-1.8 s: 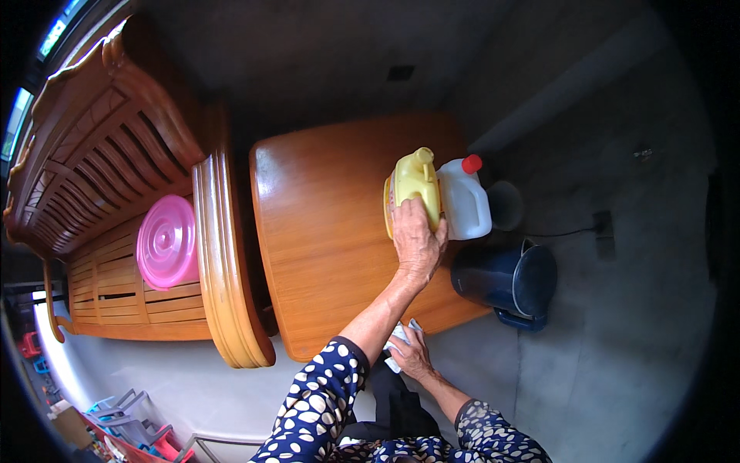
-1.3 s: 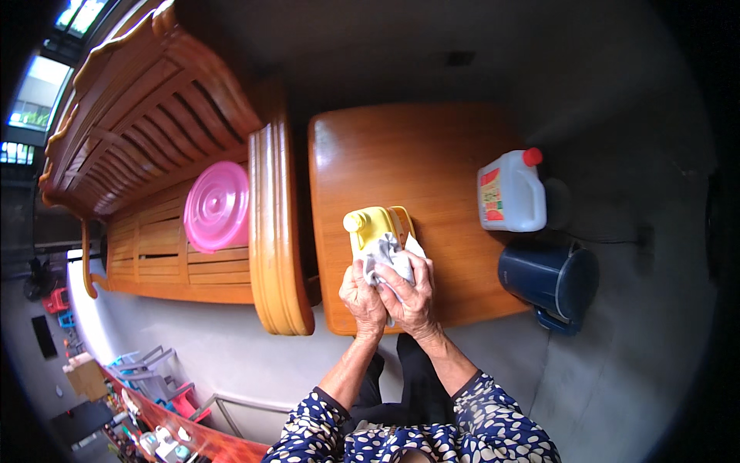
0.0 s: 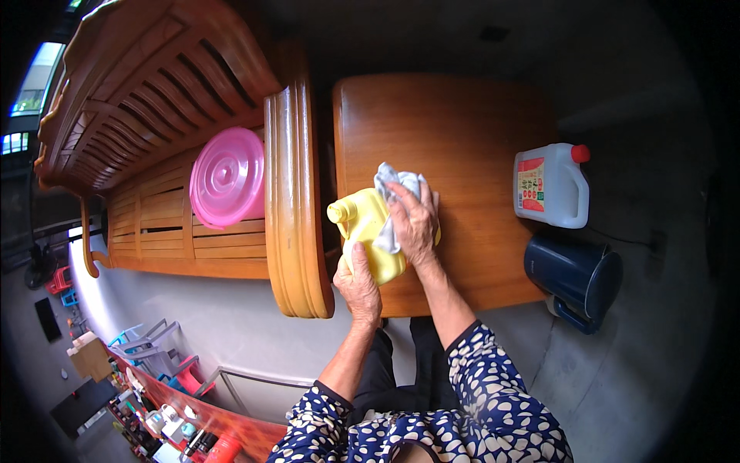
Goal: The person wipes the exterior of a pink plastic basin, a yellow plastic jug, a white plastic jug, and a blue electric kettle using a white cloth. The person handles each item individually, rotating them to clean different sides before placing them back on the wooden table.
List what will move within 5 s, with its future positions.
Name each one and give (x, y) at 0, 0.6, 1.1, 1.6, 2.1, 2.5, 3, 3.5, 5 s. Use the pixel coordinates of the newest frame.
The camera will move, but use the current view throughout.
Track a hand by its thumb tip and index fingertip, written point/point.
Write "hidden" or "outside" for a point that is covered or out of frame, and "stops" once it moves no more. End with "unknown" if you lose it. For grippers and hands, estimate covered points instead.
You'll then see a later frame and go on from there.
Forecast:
yellow plastic jug: (372, 229) (380, 234) (373, 234) (373, 239) (367, 239) (362, 234) (368, 242) (369, 268) (399, 306)
white cloth: (395, 192) (427, 202) (396, 217) (409, 186) (386, 229) (378, 224) (381, 218) (403, 253) (413, 253)
left hand: (355, 244)/(364, 242) (365, 248)/(373, 255) (374, 255)/(368, 253) (365, 250)/(363, 252) (371, 259)/(367, 258) (355, 252)/(362, 260) (362, 254)/(371, 263) (369, 284)/(362, 293) (408, 346)/(391, 354)
right hand: (393, 203)/(390, 185) (415, 216)/(422, 203) (386, 237)/(387, 219) (403, 196)/(405, 183) (384, 255)/(376, 236) (381, 252)/(365, 236) (381, 245)/(374, 232) (404, 275)/(391, 261) (416, 263)/(407, 256)

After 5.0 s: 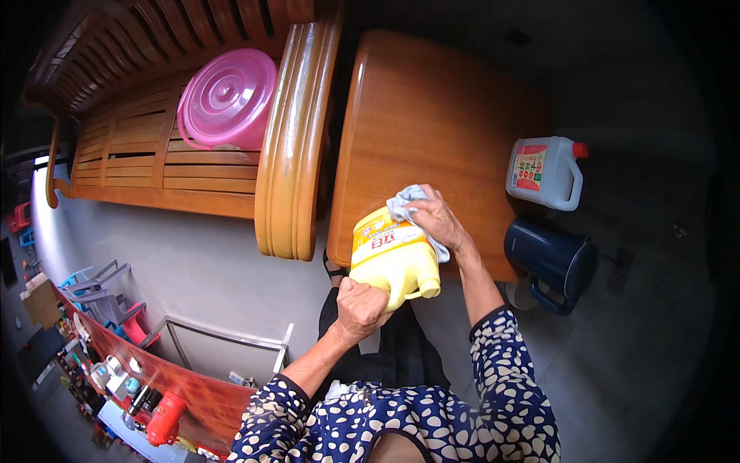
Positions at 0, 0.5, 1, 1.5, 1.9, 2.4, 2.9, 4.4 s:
yellow plastic jug: (393, 255) (395, 258) (400, 267) (400, 273) (393, 264) (400, 269) (395, 260) (407, 248)
white cloth: (409, 206) (419, 239) (397, 223) (382, 230) (412, 268) (382, 213) (418, 264) (431, 235)
left hand: (395, 299)/(380, 304) (394, 302)/(385, 306) (394, 311)/(388, 314) (394, 310)/(388, 311) (392, 313)/(388, 312) (392, 312)/(389, 312) (391, 303)/(389, 301) (397, 266)/(359, 258)
right hand: (413, 216)/(402, 209) (431, 259)/(411, 249) (401, 235)/(388, 228) (391, 247)/(374, 241) (420, 289)/(398, 278) (380, 223)/(371, 216) (429, 290)/(409, 277) (440, 253)/(424, 246)

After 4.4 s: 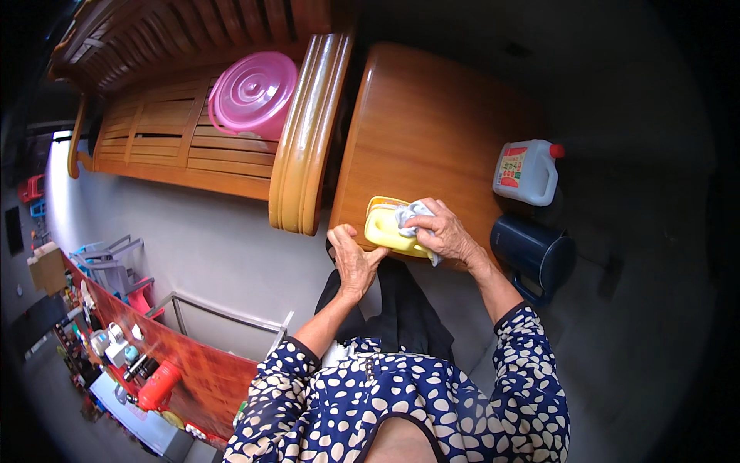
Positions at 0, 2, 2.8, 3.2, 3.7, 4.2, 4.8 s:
yellow plastic jug: (393, 227) (387, 237) (389, 232) (385, 242) (375, 213) (375, 235) (377, 218)
white cloth: (414, 218) (379, 207) (411, 167) (364, 206) (372, 217) (375, 190) (369, 224)
left hand: (385, 243)/(352, 232) (405, 249)/(385, 229) (408, 241)/(387, 228) (392, 240)/(381, 237) (387, 248)/(373, 248) (381, 261)/(373, 258) (382, 256)/(374, 255)
right hand: (421, 234)/(408, 227) (375, 218)/(374, 212) (409, 187)/(411, 146) (385, 214)/(372, 203) (380, 244)/(369, 234) (384, 191)/(376, 185) (376, 237)/(367, 223)

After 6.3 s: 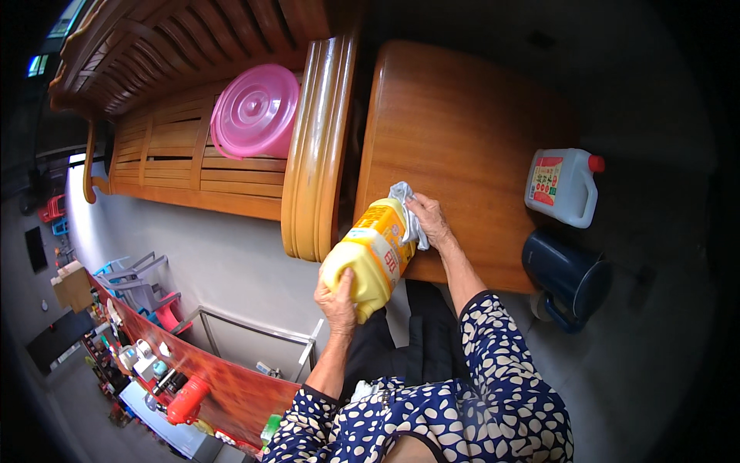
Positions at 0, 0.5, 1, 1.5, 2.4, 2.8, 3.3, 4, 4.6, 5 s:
yellow plastic jug: (370, 255) (345, 262) (320, 259) (296, 241) (295, 234) (298, 228) (347, 210) (413, 78) (428, 61) (438, 56)
white cloth: (408, 215) (395, 220) (379, 248) (333, 262) (336, 277) (320, 257) (401, 274) (445, 274) stops
left hand: (349, 269)/(342, 258) (292, 280)/(293, 271) (269, 279)/(278, 266) (253, 270)/(263, 259) (254, 260)/(254, 250) (261, 249)/(258, 240) (324, 207)/(317, 198) (419, 73)/(411, 56) (435, 61)/(442, 42) (459, 62)/(448, 33)
right hand: (408, 200)/(401, 201) (388, 207)/(378, 207) (382, 231)/(376, 224) (332, 254)/(340, 237) (334, 253)/(321, 259) (322, 263)/(326, 239) (400, 278)/(404, 258) (444, 273)/(452, 258) stops

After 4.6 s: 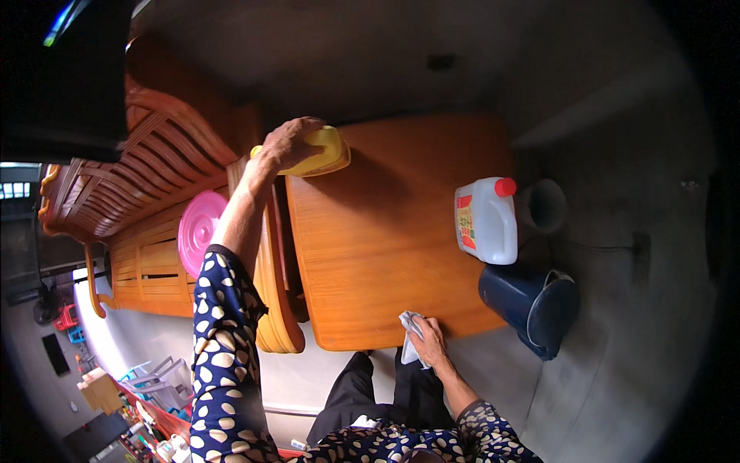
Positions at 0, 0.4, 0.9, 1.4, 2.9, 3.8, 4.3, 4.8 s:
yellow plastic jug: (312, 154) (312, 150) (300, 146) stops
white jug with red cap: (486, 220) (486, 220) (486, 220) (480, 210) (305, 298) (309, 303) (322, 319) (312, 308)
white cloth: (412, 333) (411, 337) (422, 345) (425, 355) (315, 282) (320, 266) (324, 281) (346, 265)
left hand: (317, 152)/(321, 127) (331, 146)/(317, 119) (380, 154)/(378, 145) (496, 220)/(488, 221) (294, 309)/(309, 318) (314, 315)/(307, 320) (330, 335)/(316, 338) (312, 325)/(306, 336)
right hand: (409, 333)/(414, 318) (410, 335)/(417, 319) (421, 344)/(428, 329) (423, 346)/(430, 330) (314, 303)/(303, 286) (320, 276)/(321, 262) (322, 276)/(322, 269) (342, 268)/(349, 259)

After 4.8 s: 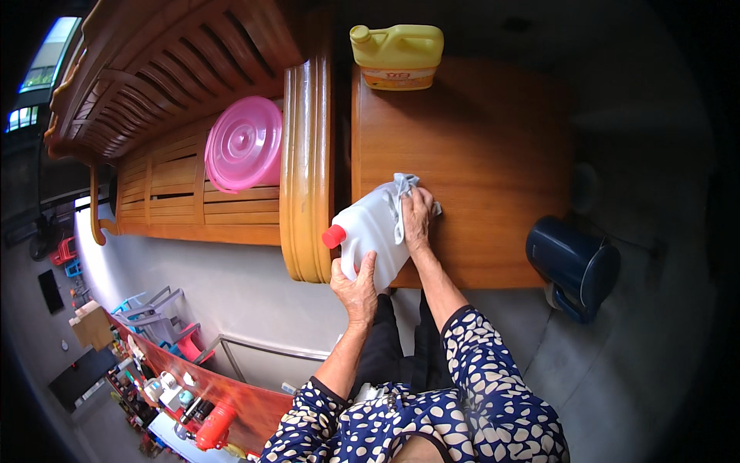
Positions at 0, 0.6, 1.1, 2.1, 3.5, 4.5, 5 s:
white jug with red cap: (372, 231) (364, 237) (368, 234) (373, 229) (397, 252) (392, 232) (381, 222)
white cloth: (404, 194) (397, 210) (411, 201) (355, 229) (406, 214) (420, 198) (402, 230)
left hand: (371, 251)/(359, 264) (363, 254)/(353, 261) (367, 248)/(357, 260) (367, 250)/(363, 259) (409, 278)/(392, 285) (399, 258)/(390, 258) (396, 247)/(381, 243)
right hand: (400, 196)/(406, 189) (385, 223)/(391, 205) (404, 211)/(413, 198) (360, 245)/(356, 227) (416, 227)/(411, 217) (420, 221)/(417, 202) (394, 254)/(385, 229)

